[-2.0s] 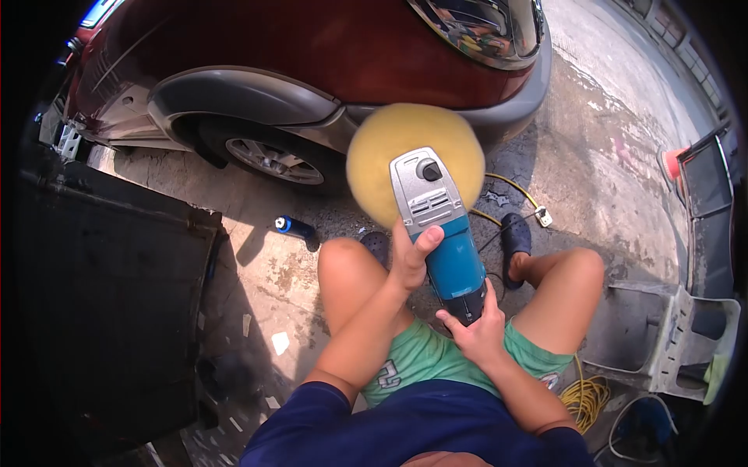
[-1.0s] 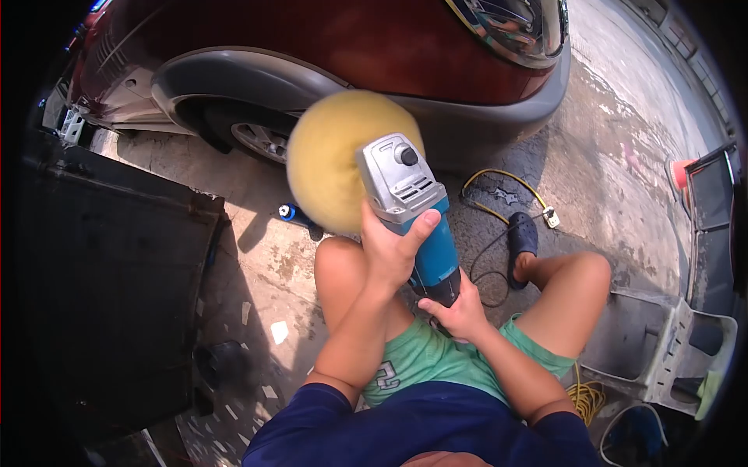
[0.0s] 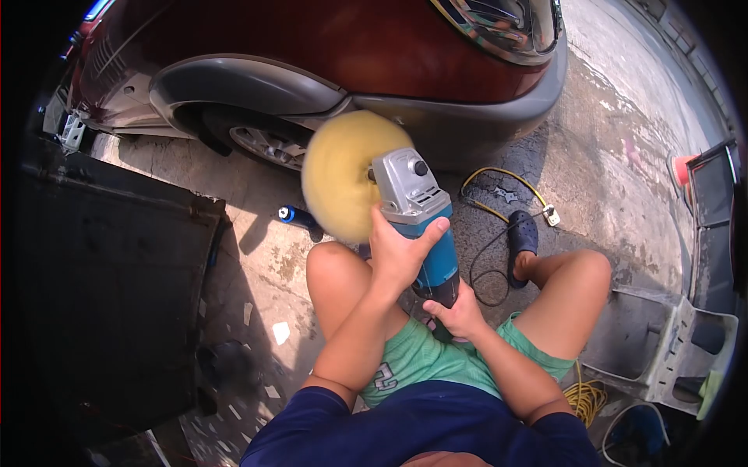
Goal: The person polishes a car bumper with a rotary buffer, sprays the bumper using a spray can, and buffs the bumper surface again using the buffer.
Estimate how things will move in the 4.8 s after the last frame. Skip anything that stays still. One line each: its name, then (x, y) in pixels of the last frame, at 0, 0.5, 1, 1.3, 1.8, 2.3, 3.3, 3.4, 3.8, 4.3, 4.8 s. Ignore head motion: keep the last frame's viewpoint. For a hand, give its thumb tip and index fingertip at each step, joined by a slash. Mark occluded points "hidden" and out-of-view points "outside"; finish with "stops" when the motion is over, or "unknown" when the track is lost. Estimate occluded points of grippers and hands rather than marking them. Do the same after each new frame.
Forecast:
teal rotary buffer with yellow pad: (414, 202) (410, 205) (411, 216) (419, 211) (432, 215) (455, 215) (434, 206) (433, 204) (424, 199) (422, 190) (422, 187)
left hand: (446, 220)/(399, 202) (436, 222)/(404, 197) (423, 230)/(424, 209) (435, 230)/(435, 205) (462, 229)/(428, 214) (480, 234)/(440, 208) (467, 221)/(428, 200) (468, 220)/(425, 199) (464, 219)/(415, 194) (473, 224)/(401, 182) (474, 221)/(406, 181)
right hand: (421, 304)/(432, 275) (422, 305)/(444, 262) (447, 299)/(476, 252) (454, 295)/(487, 246) (442, 300)/(452, 271) (450, 289)/(467, 259) (447, 287)/(458, 256) (447, 287)/(455, 256) (443, 288)/(448, 261) (442, 290)/(444, 261) (441, 291)/(441, 266)

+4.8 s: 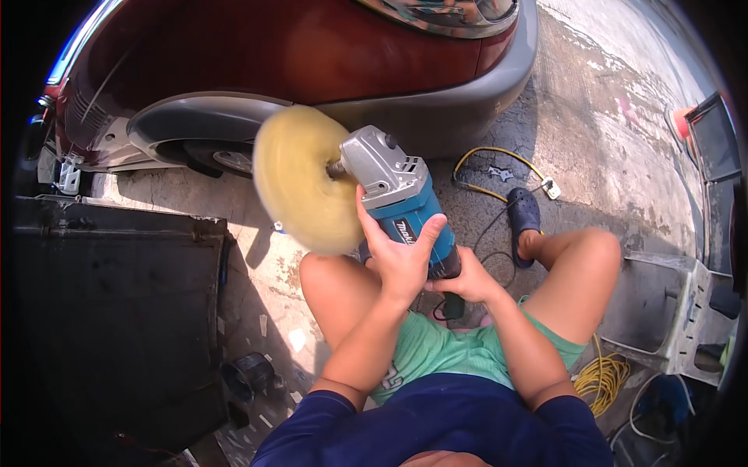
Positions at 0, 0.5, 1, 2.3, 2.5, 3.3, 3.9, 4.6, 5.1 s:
teal rotary buffer with yellow pad: (389, 187) (411, 192) (426, 194) (427, 198) (430, 198) (427, 194) (432, 194) (413, 194) (408, 199)
left hand: (442, 217)/(369, 184) (452, 217)/(395, 193) (457, 212)/(420, 197) (456, 214)/(414, 200) (456, 210)/(417, 200) (457, 209)/(413, 199) (462, 207)/(436, 198) (451, 208)/(423, 195) (451, 215)/(420, 195)
right hand: (427, 289)/(427, 262) (439, 289)/(443, 269) (449, 284)/(453, 270) (443, 285)/(447, 273) (446, 281)/(448, 271) (448, 282)/(446, 270) (451, 278)/(451, 266) (438, 285)/(441, 270) (432, 289)/(434, 265)

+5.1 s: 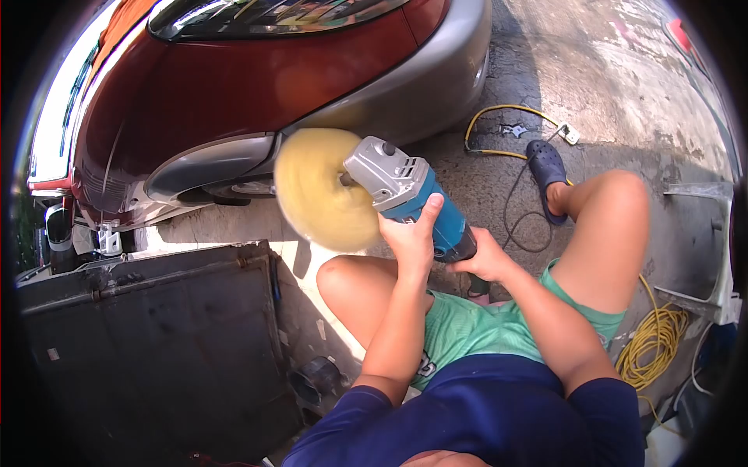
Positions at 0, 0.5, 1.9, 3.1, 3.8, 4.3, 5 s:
teal rotary buffer with yellow pad: (399, 187) (376, 178) (444, 147) (453, 137) (443, 138) (406, 154) (448, 197)
left hand: (435, 194)/(406, 180) (418, 186)/(379, 174) (480, 170)/(459, 158) (479, 174)/(466, 156) (469, 174)/(460, 161) (434, 181)/(391, 156) (413, 233)/(463, 193)
right hand: (448, 269)/(447, 244) (436, 271)/(436, 252) (497, 248)/(482, 242) (498, 252)/(486, 239) (487, 251)/(477, 241) (467, 257)/(457, 240) (493, 276)/(504, 236)

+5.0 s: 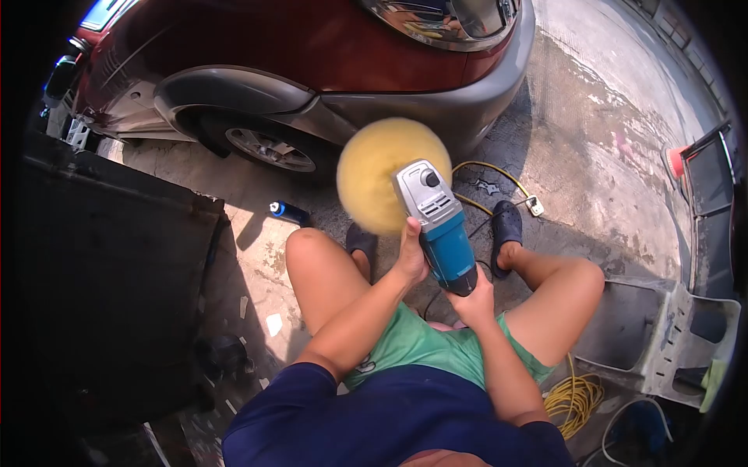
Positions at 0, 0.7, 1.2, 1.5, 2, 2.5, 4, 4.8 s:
teal rotary buffer with yellow pad: (434, 207) (385, 192) (451, 192) (395, 182) (458, 191) (378, 182) (347, 231) (367, 197)
left hand: (403, 219)/(446, 208) (343, 198)/(406, 182) (406, 183)/(462, 189) (348, 185)/(416, 175) (416, 176)/(470, 186) (334, 184)/(399, 175) (316, 246)/(334, 236) (330, 202)/(357, 185)
right hand: (446, 288)/(464, 257) (423, 267)/(445, 236) (446, 281)/(480, 256) (428, 275)/(456, 240) (440, 284)/(479, 260) (406, 271)/(437, 240) (388, 305)/(390, 295) (440, 230)/(446, 219)

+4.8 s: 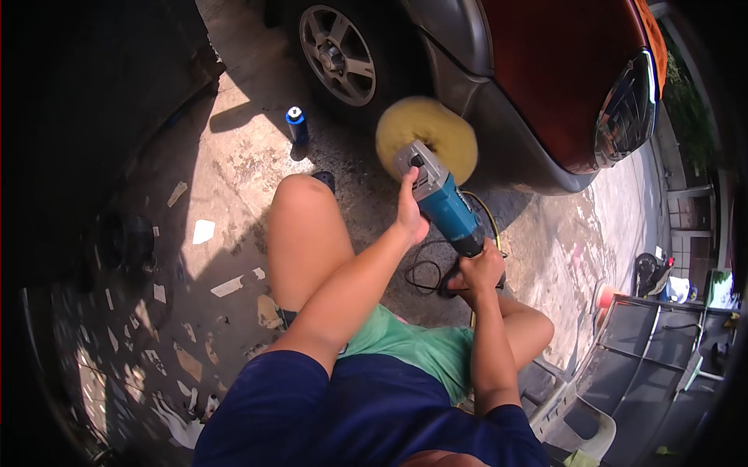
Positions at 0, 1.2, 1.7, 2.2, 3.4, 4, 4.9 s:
teal rotary buffer with yellow pad: (434, 183) (432, 191) (436, 194) (429, 190) (450, 194) (464, 195) (446, 189)
left hand: (410, 166)/(437, 168) (431, 182)/(432, 187) (437, 181)/(434, 189) (432, 173)/(423, 187) (425, 178)/(452, 185) (434, 174)/(472, 183) (419, 174)/(448, 181)
right hand: (467, 250)/(478, 245) (471, 252)/(478, 243) (472, 253)/(476, 248) (464, 252)/(471, 245) (464, 272)/(489, 266) (476, 294)/(507, 274) (461, 267)/(485, 259)

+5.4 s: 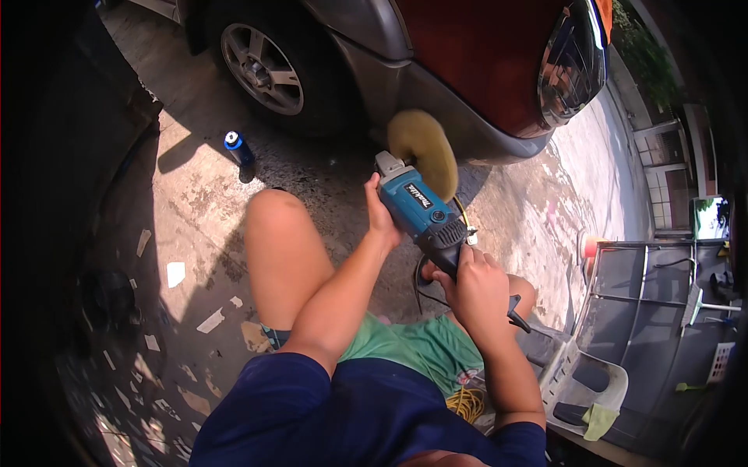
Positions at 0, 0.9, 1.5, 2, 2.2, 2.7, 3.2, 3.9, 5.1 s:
teal rotary buffer with yellow pad: (404, 184) (407, 185) (406, 187) (412, 184) (414, 183) (402, 187) (376, 189) (177, 169) (199, 157)
blue spray can: (240, 149) (240, 149) (240, 149) (240, 149) (240, 149) (240, 149) (240, 149) (240, 149) (391, 272)
left hand: (370, 174)/(407, 172) (369, 168)/(412, 166) (358, 166)/(410, 162) (363, 160)/(418, 154) (365, 159)/(416, 154) (369, 172)/(404, 172) (358, 168)/(373, 178) (154, 198)/(183, 165) (174, 169)/(198, 146)
right hand: (438, 277)/(465, 254) (438, 298)/(469, 264) (441, 315)/(476, 278) (445, 314)/(483, 278) (445, 307)/(481, 270) (433, 273)/(456, 250) (412, 260)/(431, 242) (287, 216)/(295, 194) (365, 265)/(387, 248)

